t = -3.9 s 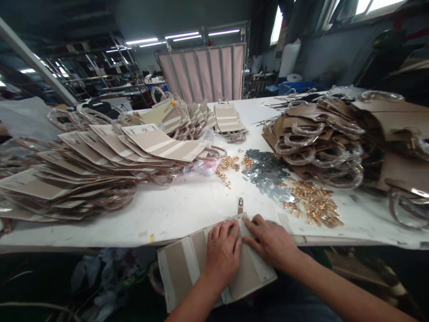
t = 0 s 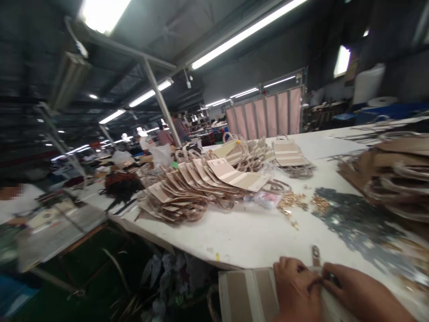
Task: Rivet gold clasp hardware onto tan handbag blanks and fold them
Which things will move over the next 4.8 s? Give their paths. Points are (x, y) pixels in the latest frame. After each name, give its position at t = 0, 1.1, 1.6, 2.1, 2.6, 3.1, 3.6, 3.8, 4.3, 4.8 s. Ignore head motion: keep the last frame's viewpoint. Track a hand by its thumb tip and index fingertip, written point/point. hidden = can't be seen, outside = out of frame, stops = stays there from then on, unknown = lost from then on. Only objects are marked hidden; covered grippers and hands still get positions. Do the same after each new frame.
tan handbag blank with handles: (278, 302) (280, 284) (283, 295) (286, 308) (288, 312) (288, 310) (286, 308) (286, 307) (286, 311) (291, 305)
metal hand punch tool: hidden hidden hidden (348, 230) (357, 294) (353, 297) (354, 303) (353, 302) (350, 267) (329, 249)
small gray metal backing plate: hidden hidden hidden (332, 236) (340, 302) (338, 305) (340, 307) stops
right hand: (321, 278)/(317, 280) (316, 212)/(310, 211) unknown

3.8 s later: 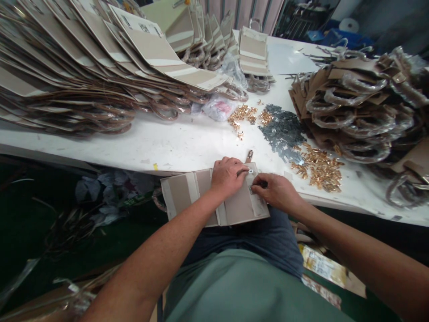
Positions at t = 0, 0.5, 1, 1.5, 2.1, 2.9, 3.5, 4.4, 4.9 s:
tan handbag blank with handles: (216, 196) (216, 198) (220, 194) (220, 197) (223, 202) (223, 203) (223, 199) (223, 202) (224, 198)
metal hand punch tool: (262, 184) (281, 163) (267, 152) (265, 153) (269, 145) (256, 155) (255, 153) (288, 174) (275, 175)
left hand: (246, 173)/(248, 171) (246, 171)/(248, 170) (247, 170)/(248, 169) (246, 166)/(236, 171) (246, 166)/(237, 171) (244, 166)/(237, 173) (241, 166)/(238, 172) (241, 168)/(239, 166) (258, 210)/(257, 194)
right hand: (255, 187)/(254, 189) (291, 131)/(287, 145) (276, 129)/(276, 147) (257, 142)/(258, 158) (260, 131)/(267, 150) (248, 141)/(258, 157) (254, 142)/(261, 159) (276, 157)/(281, 174) (269, 158)/(275, 172)

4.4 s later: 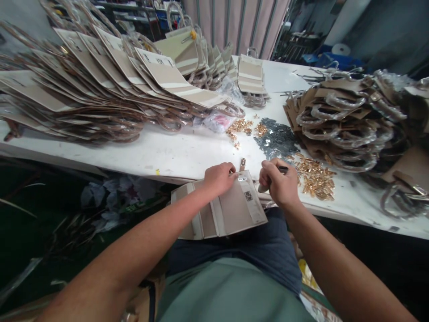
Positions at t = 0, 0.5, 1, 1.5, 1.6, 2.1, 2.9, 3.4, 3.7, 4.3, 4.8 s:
tan handbag blank with handles: (218, 207) (217, 203) (217, 202) (218, 202) (218, 202) (219, 201) (224, 199) (221, 200) (221, 201) stops
metal hand punch tool: (272, 179) (262, 180) (262, 177) (263, 177) (263, 177) (268, 178) (271, 176) (266, 180) (261, 180) (266, 180) (253, 179)
left hand: (235, 175)/(233, 173) (250, 215)/(249, 200) (249, 219)/(251, 202) (249, 233)/(251, 201) (249, 233)/(251, 201) (250, 230)/(251, 201) (247, 223)/(251, 198) stops
right hand: (261, 164)/(268, 179) (256, 165)/(263, 178) (255, 164)/(262, 176) (255, 163)/(261, 175) (255, 163)/(262, 175) (262, 163)/(267, 175) (270, 160)/(273, 174) (273, 160)/(275, 173) (252, 169)/(256, 181) (264, 165)/(269, 179) (242, 172)/(250, 186)

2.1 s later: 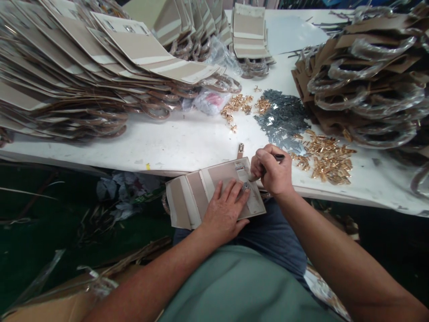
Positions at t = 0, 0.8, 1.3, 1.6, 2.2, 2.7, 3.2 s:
metal hand punch tool: (266, 168) (270, 166) (265, 170) (257, 171) (263, 172) (247, 172) (259, 176)
right hand: (258, 150)/(266, 164) (268, 146)/(273, 162) (274, 144)/(276, 161) (246, 159)/(252, 172) (261, 153)/(268, 169) (233, 163)/(244, 179) (248, 161)/(258, 177)

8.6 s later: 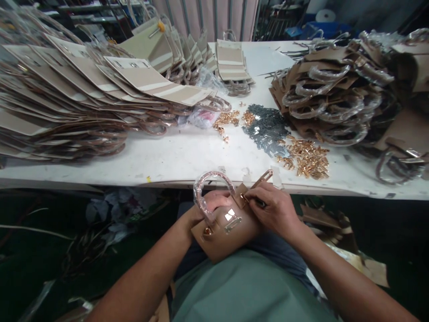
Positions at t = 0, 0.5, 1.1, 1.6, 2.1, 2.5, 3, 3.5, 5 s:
tan handbag blank with handles: (228, 226) (229, 228) (233, 228) (235, 227) (240, 233) (235, 229) (229, 207) (234, 189) (273, 234)
left hand: (233, 203)/(242, 201) (241, 216)/(245, 209) (241, 215)/(247, 219) (240, 210)/(243, 215) unknown
right hand: (254, 199)/(247, 199) (248, 206)/(257, 210) (250, 206)/(256, 211) (253, 198)/(255, 198) (252, 195)/(254, 200) (249, 193)/(249, 197) (253, 176)/(255, 186) (260, 171)/(262, 187) (306, 178)/(302, 171)

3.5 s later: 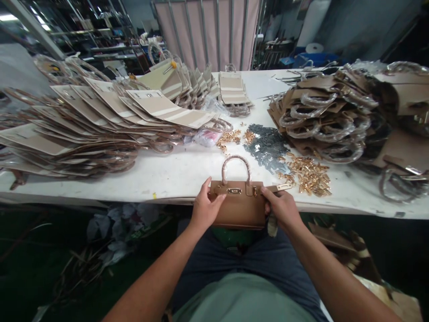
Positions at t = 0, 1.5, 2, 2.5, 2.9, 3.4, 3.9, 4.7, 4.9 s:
tan handbag blank with handles: (237, 206) (271, 253) (257, 205) (265, 220) (274, 213) (274, 210) (274, 213) (273, 216) (277, 218)
metal hand punch tool: (272, 224) hidden hidden hidden (271, 175) (247, 186) (239, 189) (236, 194) (236, 198)
small gray metal backing plate: hidden hidden hidden (233, 215) (238, 200) (237, 201) (236, 204) (235, 204) hidden
left hand: (225, 196)/(211, 178) (198, 207)/(168, 168) (218, 263)/(215, 185) (227, 217)/(231, 217) (235, 204)/(235, 208) (235, 201)/(233, 208) (235, 202)/(234, 208) stops
right hand: (262, 188)/(265, 204) (294, 201)/(293, 194) unknown

